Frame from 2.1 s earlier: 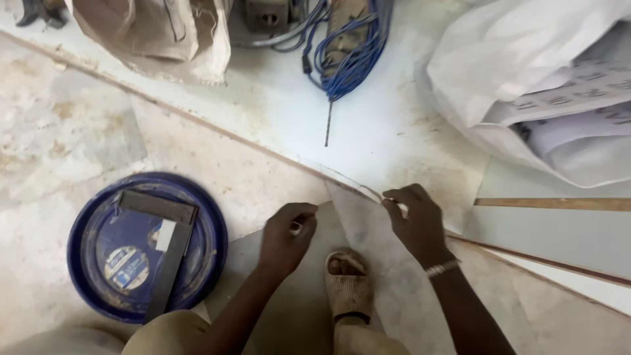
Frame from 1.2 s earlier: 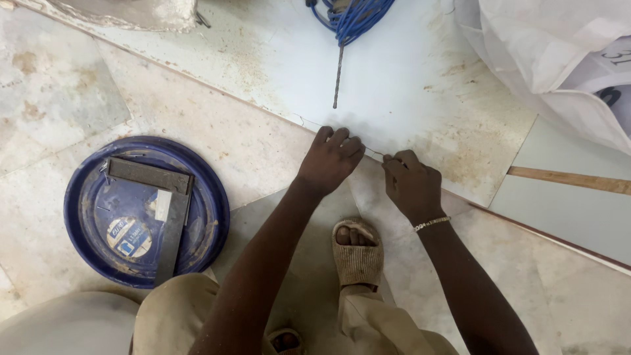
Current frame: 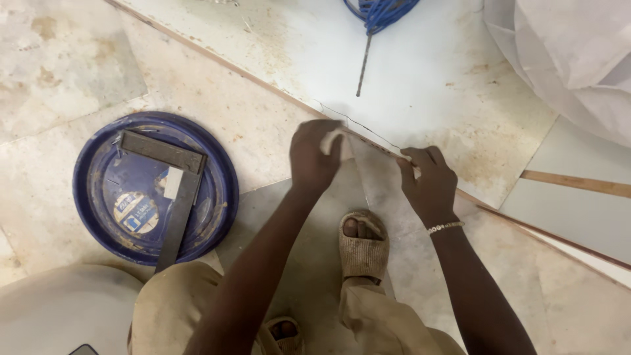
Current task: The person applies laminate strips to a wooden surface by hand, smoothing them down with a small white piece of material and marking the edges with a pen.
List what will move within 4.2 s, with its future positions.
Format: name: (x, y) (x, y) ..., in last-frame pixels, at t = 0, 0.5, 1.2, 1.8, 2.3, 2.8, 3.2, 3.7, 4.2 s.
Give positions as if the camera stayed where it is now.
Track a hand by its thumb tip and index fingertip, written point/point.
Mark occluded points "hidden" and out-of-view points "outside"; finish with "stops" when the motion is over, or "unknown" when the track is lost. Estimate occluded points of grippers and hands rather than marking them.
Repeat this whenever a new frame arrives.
blue pen: hidden (395, 175) (382, 144) (399, 139) (395, 189) (392, 184) (432, 153) (364, 137) (366, 132)
long white laminate shard: (375, 140) (371, 143) (350, 125) (370, 120) (374, 126) stops
narrow white laminate shard: hidden hidden hidden (365, 156) (370, 163) (373, 174) (400, 142) stops
left hand: (338, 137)/(339, 123) (375, 198)/(382, 196) (321, 121)/(325, 117) (324, 124)/(323, 122) (317, 148)/(322, 125) (342, 182)/(338, 167) (331, 159)/(326, 148) (313, 164)/(310, 156) (310, 117)/(304, 99)
right hand: (399, 160)/(404, 152) (383, 175)/(380, 165) (357, 140)/(357, 127) (374, 133)/(375, 125) (376, 181)/(377, 162) (377, 181)/(380, 177) (405, 146)/(413, 141) (333, 132)/(332, 125) (337, 135)/(339, 132)

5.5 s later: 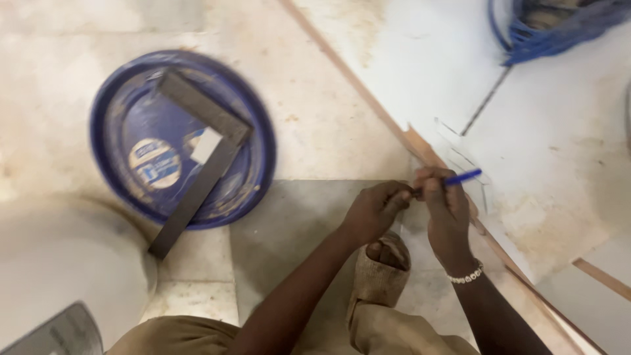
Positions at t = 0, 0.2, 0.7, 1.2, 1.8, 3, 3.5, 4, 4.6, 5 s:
blue pen: (446, 182) (400, 164) (371, 143) (346, 135) (384, 142) stops
large white plastic bucket: (69, 278) (69, 278) (69, 278) (69, 278) (69, 278) outside outside outside outside outside
long glue-smeared strip: hidden hidden hidden hidden outside outside outside outside (190, 235) (234, 279)
left hand: (408, 195)/(410, 192) (377, 193)/(383, 202) (325, 212)/(326, 204) (316, 185)/(306, 157) (252, 191)/(239, 182) outside outside outside outside outside
right hand: (430, 183)/(419, 179) (380, 177)/(379, 173) (343, 175)/(363, 149) (324, 190)/(311, 162) (292, 134)/(288, 121) unknown

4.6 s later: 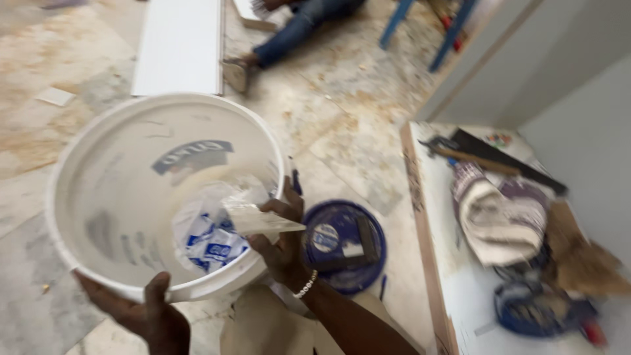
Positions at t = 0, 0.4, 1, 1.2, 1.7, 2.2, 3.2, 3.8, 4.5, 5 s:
large white plastic bucket: (173, 197) (152, 224) (204, 240) (209, 240) (198, 220) (188, 204) (234, 180) stops
metal try square: (350, 261) (350, 261) (350, 261) (350, 261) (350, 261) (350, 261) (338, 222) (356, 226) stops
small white rectangular laminate card: (353, 250) (353, 250) (353, 250) (353, 250) (353, 250) (353, 250) (369, 197) (381, 212) (388, 296) (385, 288)
long glue-smeared strip: (264, 219) (265, 258) (347, 288) (348, 293) (254, 209) (186, 148) hidden hidden (314, 51) (202, 56)
blue and white plastic glue bag: (219, 227) (204, 270) (188, 270) (181, 256) hidden hidden hidden hidden hidden (206, 164)
left hand: (168, 275)/(80, 271) (143, 337)/(30, 338) (120, 194)/(105, 159) (117, 195)/(117, 156) unknown
right hand: (249, 239)/(264, 209) (243, 266)/(261, 245) (285, 309)/(296, 284) (302, 310)/(318, 280) (280, 324)/(299, 285) (368, 290)/(368, 284) (353, 232)/(374, 215) (375, 237)/(375, 233) (387, 278)/(391, 255) (387, 262)/(388, 246)

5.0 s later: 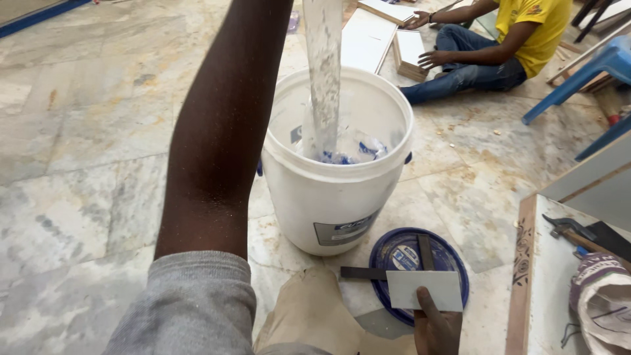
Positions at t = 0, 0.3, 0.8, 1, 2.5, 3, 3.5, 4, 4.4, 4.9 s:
small white rectangular laminate card: (424, 291) (418, 273) (312, 117) (315, 109) (348, 70) (348, 74) (334, 82) (328, 105) (391, 102) (484, 285)
long glue-smeared strip: (323, 64) (295, 59) (154, 45) (123, 59) (279, 169) (269, 166) (237, 157) (234, 187) (200, 183) (200, 183)
left hand: (286, 42)/(287, 40) (205, 44)/(206, 44) (34, 79)/(38, 82) outside (196, 229)/(197, 249) (193, 227)/(194, 247) (199, 220)/(170, 196) (237, 233)/(203, 191) (240, 192)/(214, 144) (427, 297)/(427, 253)
right hand: (422, 288)/(427, 275) (421, 270)/(428, 253) (308, 110)/(327, 93) (316, 104)/(329, 82) (349, 69)/(348, 60) (351, 73)/(348, 70) (337, 83)/(334, 74) (332, 105)/(331, 98) (397, 95)/(391, 79) (500, 296)/(502, 275)

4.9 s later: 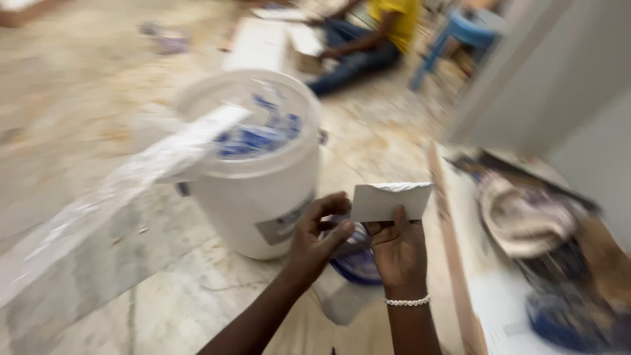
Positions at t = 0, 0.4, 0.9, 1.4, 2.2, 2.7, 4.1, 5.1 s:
small white rectangular laminate card: (390, 201) (439, 333) (444, 299) (401, 222) (379, 198) (432, 295) (444, 300) (436, 315)
long glue-smeared strip: (113, 185) (113, 185) (113, 185) (268, 160) (317, 125) hidden hidden hidden
left hand: (351, 225)/(344, 194) (417, 322)/(414, 312) (186, 325)/(145, 308) (262, 132)/(252, 132) (319, 163)/(286, 128) unknown
right hand: (404, 205)/(402, 191) (443, 340)/(442, 325) (444, 306)/(446, 295) (402, 228)/(401, 211) (384, 202)/(377, 193) (439, 300)/(432, 288) (440, 311)/(445, 294) (435, 325)/(441, 313)

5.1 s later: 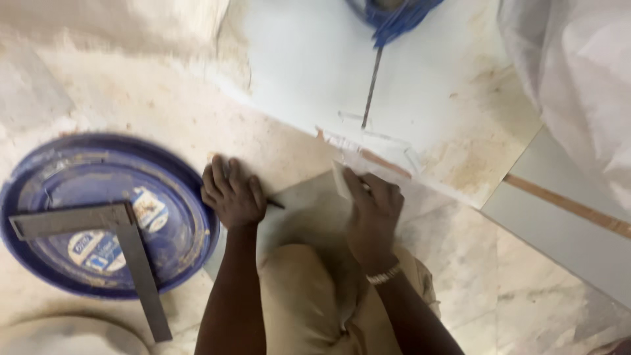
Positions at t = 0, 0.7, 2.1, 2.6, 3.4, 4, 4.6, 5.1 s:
small white rectangular laminate card: (347, 181) (421, 153) (396, 184) (407, 175) (415, 171) (425, 183) (436, 180) (426, 182)
left hand: (253, 175)/(232, 158) (262, 129)/(250, 126) (339, 46)/(323, 26) (348, 45)/(325, 20) (349, 50)/(329, 37) (348, 47)/(329, 36) stops
right hand: (358, 198)/(350, 172) (424, 172)/(430, 153) (391, 201)/(395, 173) (396, 192)/(406, 165) (403, 184)/(413, 157) (411, 197)/(421, 172) (420, 196)/(432, 169) (421, 205)/(433, 178)

